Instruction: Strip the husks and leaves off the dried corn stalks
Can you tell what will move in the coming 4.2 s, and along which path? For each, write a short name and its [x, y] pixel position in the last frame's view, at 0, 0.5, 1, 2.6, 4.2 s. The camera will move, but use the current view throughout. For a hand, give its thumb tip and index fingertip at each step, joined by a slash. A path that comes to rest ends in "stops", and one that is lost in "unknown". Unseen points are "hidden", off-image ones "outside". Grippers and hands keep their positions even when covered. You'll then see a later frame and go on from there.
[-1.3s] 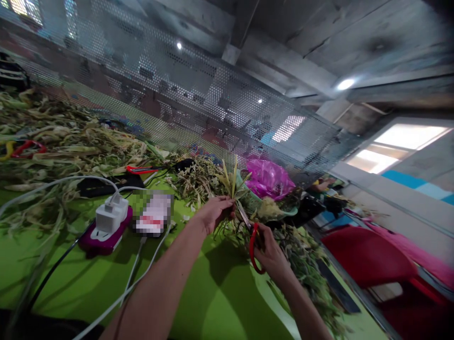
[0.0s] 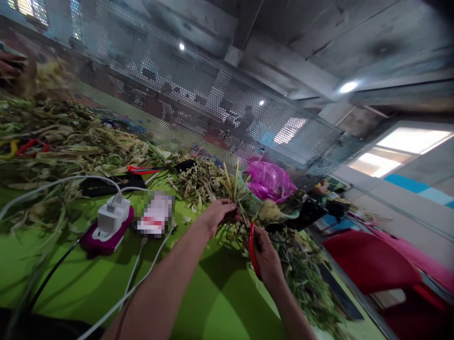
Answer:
red and yellow scissors: [253, 246] [262, 245] [266, 259] hidden hidden
dried corn stalk with leaves: [235, 199] [232, 196] [232, 195] [246, 204] [250, 214]
left hand: [238, 206]/[235, 206] [236, 202]/[232, 203] [234, 201]/[235, 202] [240, 207]/[240, 207] [245, 221]/[240, 222]
right hand: [247, 241]/[248, 227] [255, 241]/[256, 228] [270, 259]/[265, 242] [260, 210]/[259, 205] [254, 213]/[254, 212]

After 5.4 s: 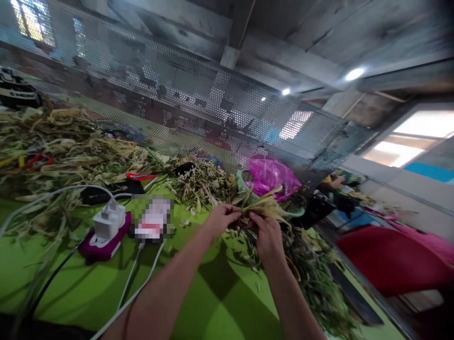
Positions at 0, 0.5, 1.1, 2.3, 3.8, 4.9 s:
left hand: [245, 214]/[241, 217] [245, 211]/[238, 214] [239, 210]/[234, 212] [239, 225]/[243, 228] [237, 211]/[238, 211] [239, 210]/[236, 212]
right hand: [250, 212]/[250, 213] [249, 213]/[250, 212] [238, 218]/[237, 215] [242, 213]/[242, 214] [245, 214]/[245, 206] [248, 212]/[248, 214]

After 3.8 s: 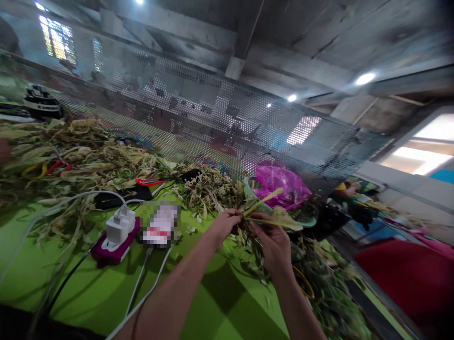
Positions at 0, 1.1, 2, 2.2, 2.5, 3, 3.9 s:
dried corn stalk with leaves: [247, 214] [248, 218] [239, 212] [239, 213] [245, 215] [247, 218] [253, 227]
left hand: [244, 219]/[245, 219] [246, 218]/[243, 220] [240, 205]/[237, 211] [241, 206]/[238, 209] [248, 211]/[248, 218] [247, 221]/[248, 226] [253, 230]/[251, 223]
right hand: [252, 222]/[253, 214] [255, 220]/[256, 222] [247, 223]/[248, 224] [245, 224]/[248, 225] [249, 220]/[243, 222] [257, 219]/[255, 215] [260, 218]/[260, 222]

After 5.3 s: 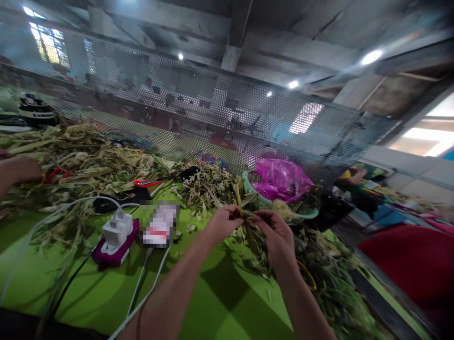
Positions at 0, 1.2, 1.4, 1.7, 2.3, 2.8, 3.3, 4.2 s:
dried corn stalk with leaves: [246, 215] [243, 213] [242, 212] [242, 213] [238, 211] [236, 205] [238, 207] [237, 210]
left hand: [244, 221]/[246, 217] [239, 223]/[242, 214] [238, 221]/[241, 210] [243, 217]/[243, 218] [243, 210]/[241, 211] [240, 208]/[236, 209] [238, 207]/[237, 211] [238, 210]/[236, 202]
right hand: [254, 216]/[256, 213] [246, 219]/[247, 216] [248, 218]/[249, 216] [250, 218]/[250, 214] [241, 218]/[239, 215] [241, 210]/[240, 206] [242, 214]/[242, 212] [239, 215]/[239, 209]

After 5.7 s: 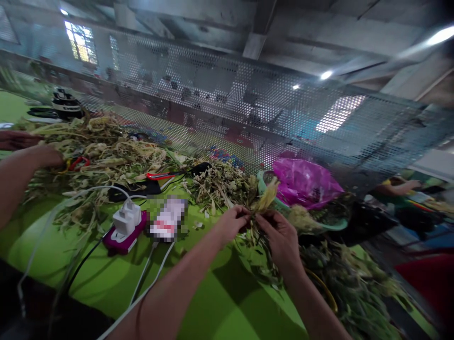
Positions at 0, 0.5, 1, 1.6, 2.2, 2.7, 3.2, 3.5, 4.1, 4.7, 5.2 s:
dried corn stalk with leaves: [254, 212] [255, 212] [246, 210] [250, 211] [251, 211] [245, 207] [241, 206] [245, 206] [250, 211] [258, 217] [253, 211]
left hand: [255, 217]/[250, 218] [258, 215]/[249, 221] [245, 206]/[244, 213] [256, 217]/[255, 217] [254, 215]/[251, 216] [246, 206]/[240, 206] [243, 202]/[239, 208] [245, 203]/[241, 209] [249, 209]/[244, 214] [265, 219]/[256, 224] [253, 207]/[248, 210]
right hand: [257, 216]/[257, 214] [255, 218]/[257, 216] [251, 221]/[245, 215] [256, 217]/[251, 209] [257, 215]/[256, 207] [260, 215]/[262, 208] [249, 220]/[248, 218] [253, 220]/[253, 219] [280, 210]/[271, 211] [260, 216]/[258, 219] [270, 211]/[261, 225]

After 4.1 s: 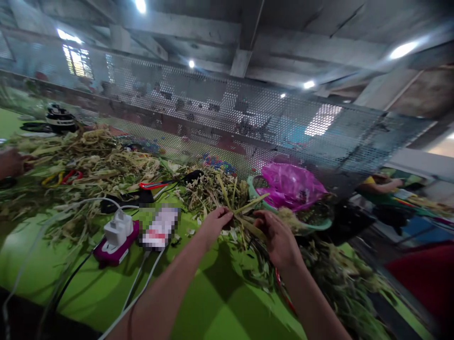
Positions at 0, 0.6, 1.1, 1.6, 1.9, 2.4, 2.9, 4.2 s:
dried corn stalk with leaves: [238, 214] [245, 220] [240, 214] [238, 213] [242, 212] [242, 215] [241, 217] [258, 230]
left hand: [236, 212]/[233, 217] [249, 221]/[243, 226] [239, 210]/[235, 213] [240, 212]/[238, 213] [243, 216]/[242, 218] [245, 217]/[245, 223] [245, 220]/[249, 220] [258, 239]/[263, 240]
right hand: [264, 212]/[257, 212] [248, 218]/[246, 222] [255, 213]/[248, 227] [243, 226]/[246, 232] [250, 220]/[247, 212] [249, 222]/[243, 214] [249, 221]/[242, 213] [269, 212]/[267, 213]

